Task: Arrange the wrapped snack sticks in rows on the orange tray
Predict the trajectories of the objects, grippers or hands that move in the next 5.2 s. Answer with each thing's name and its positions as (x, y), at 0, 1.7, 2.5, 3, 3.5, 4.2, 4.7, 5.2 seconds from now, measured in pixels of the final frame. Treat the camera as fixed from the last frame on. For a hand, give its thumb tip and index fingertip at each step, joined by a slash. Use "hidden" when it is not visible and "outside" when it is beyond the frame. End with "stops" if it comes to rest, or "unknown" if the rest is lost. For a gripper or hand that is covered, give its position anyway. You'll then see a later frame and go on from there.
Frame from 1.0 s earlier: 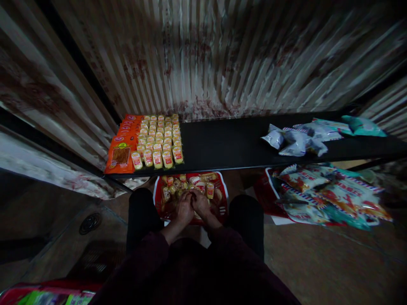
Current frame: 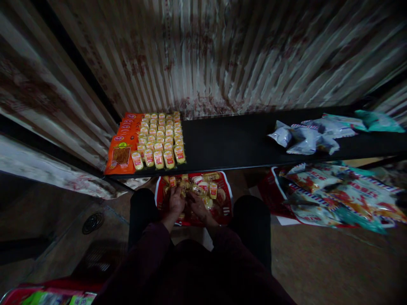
yellow wrapped snack stick with red label: hidden (195, 200) (198, 197) (198, 197) (195, 199) (197, 195) (196, 190) (198, 183)
right hand: (189, 201)/(185, 194) (200, 200)/(199, 198) (200, 202)/(199, 197) (200, 201)/(198, 196) (197, 205)/(195, 198) (200, 203)/(199, 196) unknown

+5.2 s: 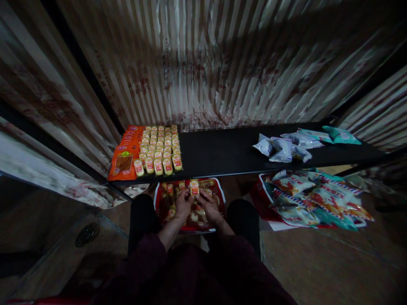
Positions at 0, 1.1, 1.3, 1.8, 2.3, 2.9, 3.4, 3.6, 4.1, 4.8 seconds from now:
yellow wrapped snack stick with red label: (194, 188) (192, 182) (189, 178) (181, 167) (177, 165) stops
left hand: (193, 197)/(191, 190) (189, 192)/(189, 187) (186, 188)/(187, 182) (178, 178)/(179, 171) (176, 182)/(178, 171) (177, 181)/(179, 170) (178, 181)/(180, 169) (177, 181)/(178, 169) (178, 180)/(177, 167) (178, 180)/(177, 166)
right hand: (197, 196)/(197, 190) (194, 189)/(193, 184) (191, 185)/(190, 180) (183, 172)/(182, 168) (180, 170)/(180, 167) (181, 170)/(181, 166) (181, 171)/(182, 163) (180, 169)/(181, 162) stops

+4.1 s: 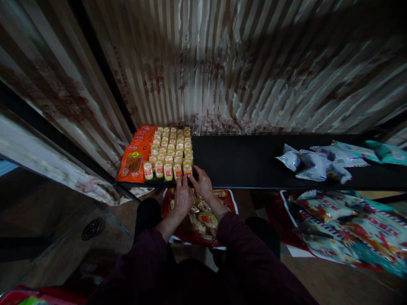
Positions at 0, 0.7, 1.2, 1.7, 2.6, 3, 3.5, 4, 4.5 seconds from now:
right hand: (189, 175)/(193, 166) (190, 174)/(193, 167) (191, 167)/(192, 161) (191, 171)/(195, 164) (192, 178)/(192, 173) stops

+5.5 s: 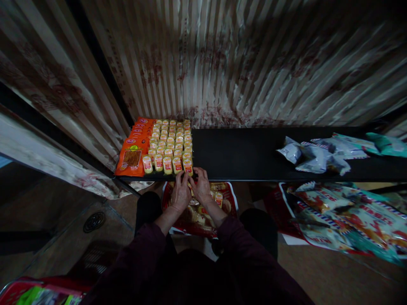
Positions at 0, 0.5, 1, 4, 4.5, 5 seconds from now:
left hand: (186, 186)/(189, 173) (185, 187)/(190, 176) (182, 205)/(187, 198) (191, 207)/(189, 205) (196, 210)/(194, 205) (199, 207)/(195, 204)
right hand: (191, 177)/(192, 169) (192, 178)/(193, 171) (196, 203)/(193, 197) (199, 199)/(197, 198) unknown

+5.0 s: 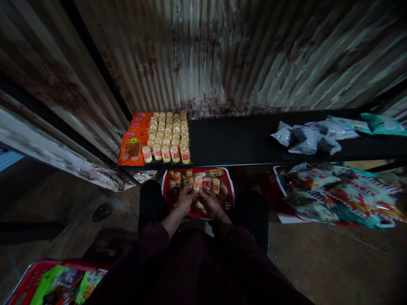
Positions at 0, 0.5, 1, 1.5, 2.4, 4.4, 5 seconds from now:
yellow wrapped snack stick with red label: (198, 184) (204, 182) (208, 178) (209, 174) (211, 169) (209, 160) (210, 153)
left hand: (198, 191)/(194, 188) (201, 190)/(199, 189) (202, 186)/(202, 185) (202, 183)/(204, 181) (207, 177)/(209, 172) (209, 166)/(211, 165) (210, 160)/(211, 157)

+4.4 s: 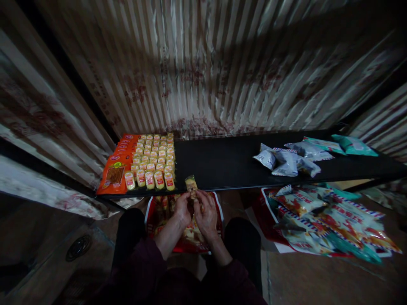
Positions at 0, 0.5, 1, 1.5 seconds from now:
yellow wrapped snack stick with red label: (191, 186) (192, 179) (191, 178) (193, 172)
left hand: (192, 193)/(194, 192) (192, 187)/(193, 182) (191, 187)/(189, 179) (191, 183)/(191, 174)
right hand: (198, 200)/(195, 191) (196, 191)/(196, 184) (194, 185)/(193, 182) (195, 178)/(193, 177)

